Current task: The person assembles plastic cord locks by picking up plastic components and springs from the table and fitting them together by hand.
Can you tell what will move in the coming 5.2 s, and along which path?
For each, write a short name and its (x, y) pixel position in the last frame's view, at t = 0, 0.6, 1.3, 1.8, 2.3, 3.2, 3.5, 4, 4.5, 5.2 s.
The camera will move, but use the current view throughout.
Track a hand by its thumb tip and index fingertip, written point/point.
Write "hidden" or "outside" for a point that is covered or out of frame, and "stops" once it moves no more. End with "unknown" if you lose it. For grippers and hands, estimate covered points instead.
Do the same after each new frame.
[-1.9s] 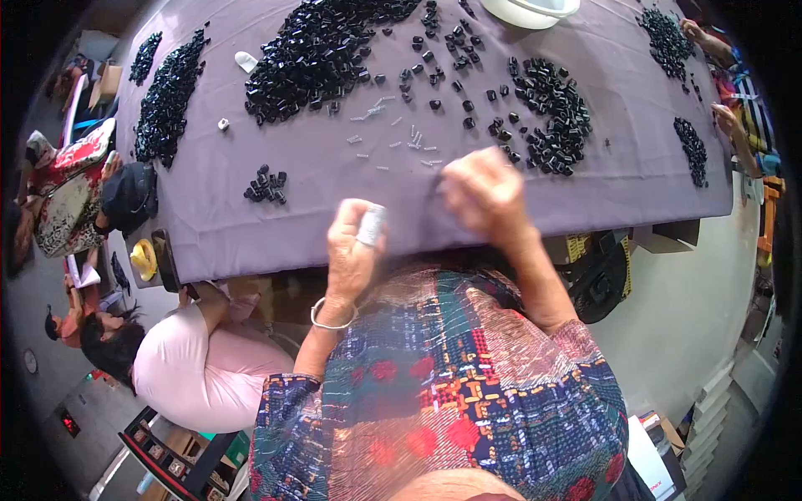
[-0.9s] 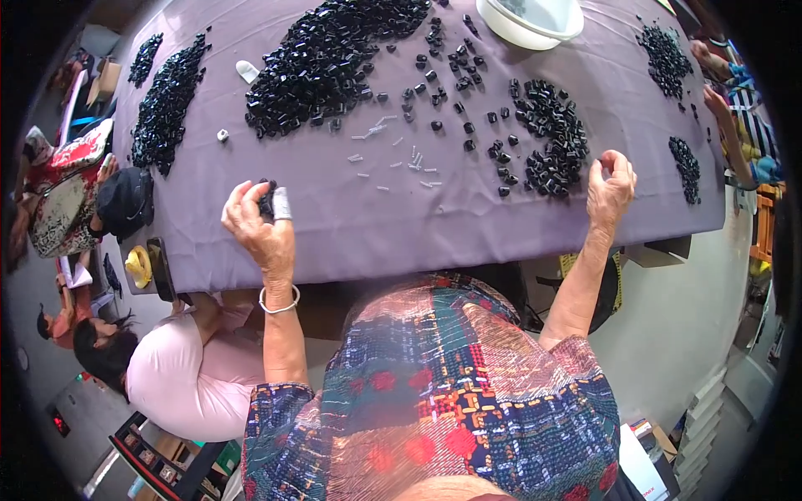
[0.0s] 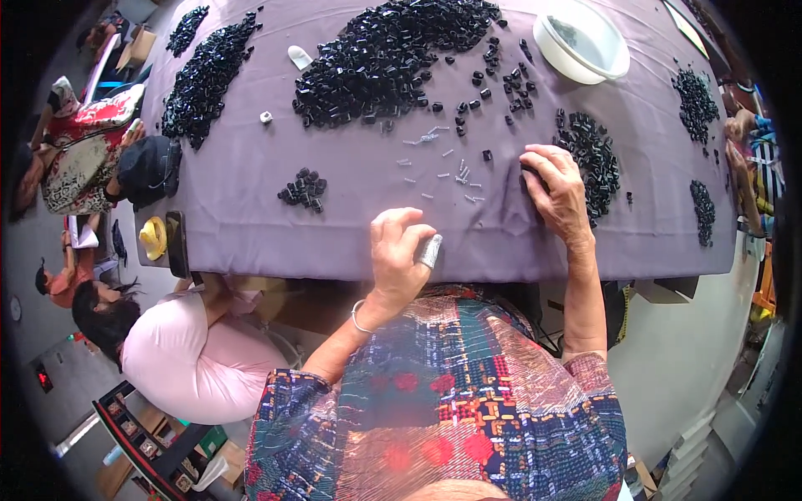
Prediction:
black plastic cord lock plunger: hidden (509, 116) (465, 221) (448, 239) (445, 249) (446, 233) (448, 238) (444, 237) (441, 238) (435, 229)
small metal spring: hidden hidden hidden hidden hidden hidden (452, 240) (447, 239) (444, 236) (440, 227)
left hand: (429, 242)/(428, 233) (430, 241)/(429, 235) (448, 236)/(446, 221) (432, 245)/(443, 238) (433, 252)/(443, 246) (435, 240)/(444, 231) (440, 243)/(444, 233) (437, 241)/(443, 235) (436, 241)/(442, 237) (421, 233)/(429, 227)
right hand: (529, 173)/(526, 157) (506, 118)/(513, 112) (465, 228)/(464, 215) (449, 245)/(448, 231) (451, 256)/(449, 245) (464, 237)/(461, 231) (462, 245)/(458, 239) (456, 246)/(452, 235) (455, 240)/(451, 233) (487, 158)/(494, 147)

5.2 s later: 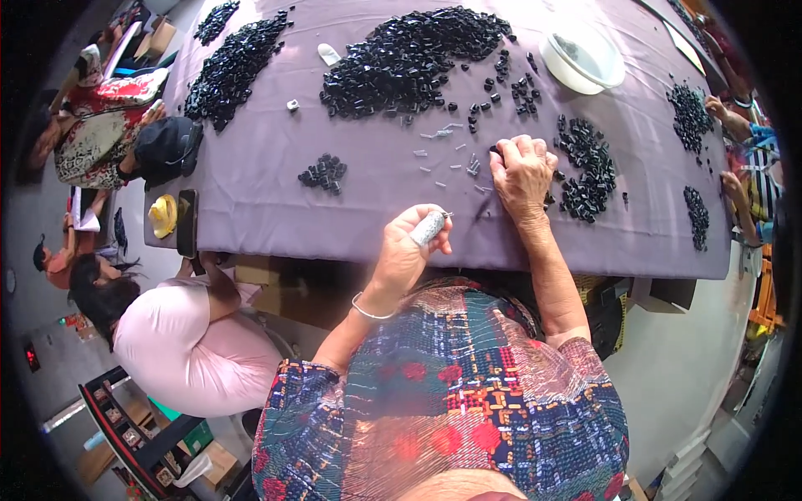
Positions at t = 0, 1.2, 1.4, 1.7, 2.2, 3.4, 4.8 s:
black plastic cord lock plunger: (446, 214) (457, 207) (458, 207) (461, 208) (460, 211) hidden hidden
black plastic cord lock housing: (494, 149) (483, 202) (479, 209) (471, 208) (464, 210) hidden hidden
left hand: (433, 217)/(440, 213) (448, 207)/(454, 205) (449, 211)/(455, 207) (454, 212)/(458, 209) (455, 213)/(459, 207) (468, 225)/(475, 227) (400, 200)/(394, 187)
right hand: (493, 157)/(500, 147) (490, 209)/(488, 190) (485, 217)/(486, 200) (478, 216)/(481, 199) (476, 215)/(474, 199) (477, 241)/(472, 214) (512, 179)/(514, 170)

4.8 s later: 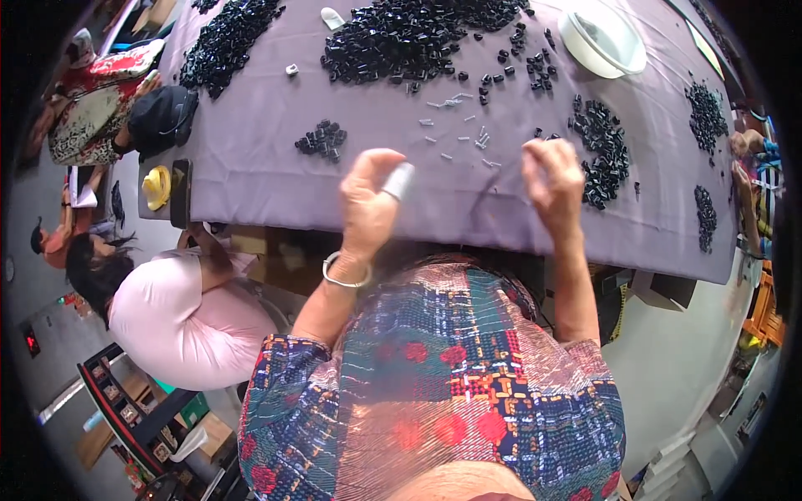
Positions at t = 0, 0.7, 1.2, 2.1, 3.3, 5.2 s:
black plastic cord lock plunger: hidden (517, 140) (469, 207) (446, 179) (456, 190) (459, 185)
left hand: (405, 170)/(400, 156) (416, 162)/(413, 147) (463, 218)/(464, 208) (440, 183)/(444, 175) (449, 195)/(453, 188) (449, 187)/(455, 183)
right hand: (525, 157)/(528, 148) (524, 149)/(526, 141) (479, 212)/(478, 205) (461, 184)/(461, 176) (466, 196)/(467, 190) (547, 141)/(556, 140)

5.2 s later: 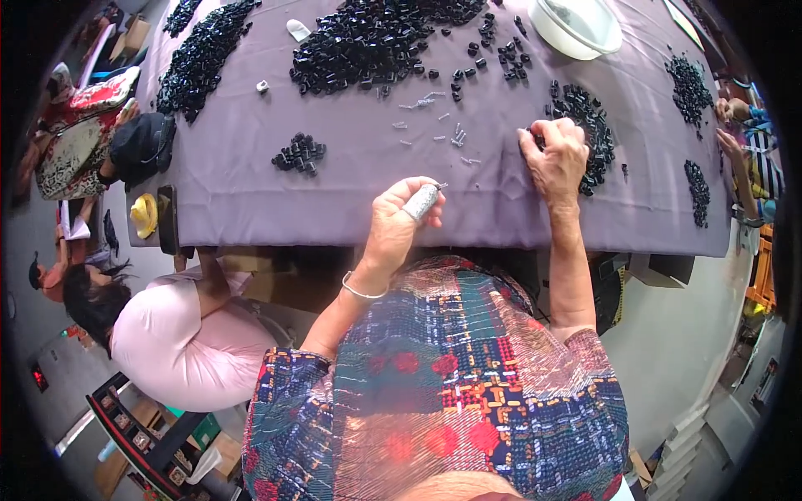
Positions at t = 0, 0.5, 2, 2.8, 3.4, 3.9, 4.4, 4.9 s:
black plastic cord lock plunger: (439, 187) (440, 188) (448, 191) (455, 196) (454, 201) (458, 198) (461, 204) (458, 198)
black plastic cord lock housing: (539, 140) (517, 132) (466, 185) (460, 193) (458, 197) (461, 194) (463, 200) (461, 194)
left hand: (428, 189)/(435, 185) (430, 192)/(437, 187) (443, 196)/(448, 191) (446, 201)/(450, 196) (443, 207)/(450, 204) (444, 201)/(460, 196) (446, 205)/(461, 206) (450, 206)/(458, 206)
right hand: (527, 132)/(535, 129) (514, 138)/(519, 120) (471, 195)/(472, 179) (468, 201)/(466, 186) (464, 207)/(463, 192) (458, 215)/(462, 184) (464, 217)/(465, 191) (466, 202)/(463, 189)

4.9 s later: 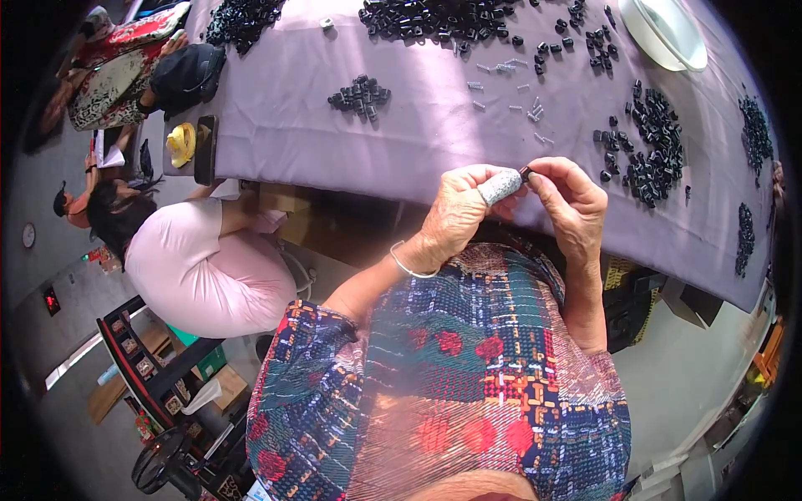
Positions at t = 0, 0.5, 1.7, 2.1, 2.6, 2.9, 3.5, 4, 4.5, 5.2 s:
black plastic cord lock housing: (526, 172) (527, 173) (526, 180) (523, 180) (519, 181) (517, 181) (517, 181) (517, 182) (514, 184) hidden
left hand: (513, 181)/(521, 184) (508, 176)/(515, 179) (506, 183)/(517, 185) (509, 187)/(517, 192) (498, 172)/(506, 180) (496, 169)/(501, 180) (501, 177)/(504, 185) (498, 175)/(505, 186) (499, 169)/(506, 182) (403, 101)/(395, 100)
right hand: (530, 181)/(530, 167) (526, 186)/(532, 162) (525, 197)/(530, 174) (514, 205)/(520, 178) (505, 200)/(516, 174) (507, 192)/(515, 176) (502, 189)/(520, 178) (507, 190)/(521, 185) (506, 189)/(516, 185) (630, 147)/(632, 143)

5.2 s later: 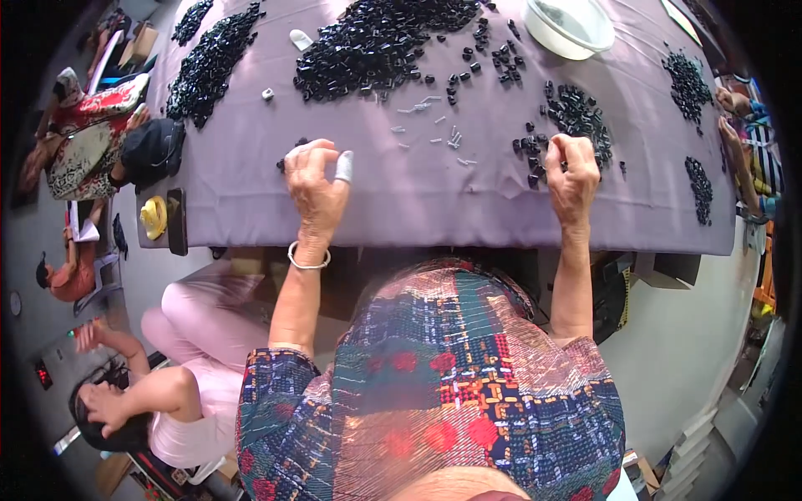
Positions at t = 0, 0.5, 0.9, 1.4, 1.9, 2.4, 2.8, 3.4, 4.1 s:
black plastic cord lock piece: hidden (527, 122) (504, 170) (540, 183) (540, 183) hidden hidden hidden hidden
left hand: (341, 156)/(333, 156) (328, 157)/(315, 150) (426, 201)/(423, 191) (426, 207)/(426, 198) (430, 207)/(428, 199) stops
right hand: (553, 145)/(554, 142) (528, 128)/(534, 120) (506, 177)/(508, 166) (557, 146)/(560, 137) (547, 139)/(551, 128) (534, 155)/(534, 143) (565, 129)/(565, 123) (524, 138)/(521, 126) (550, 149)/(550, 136)

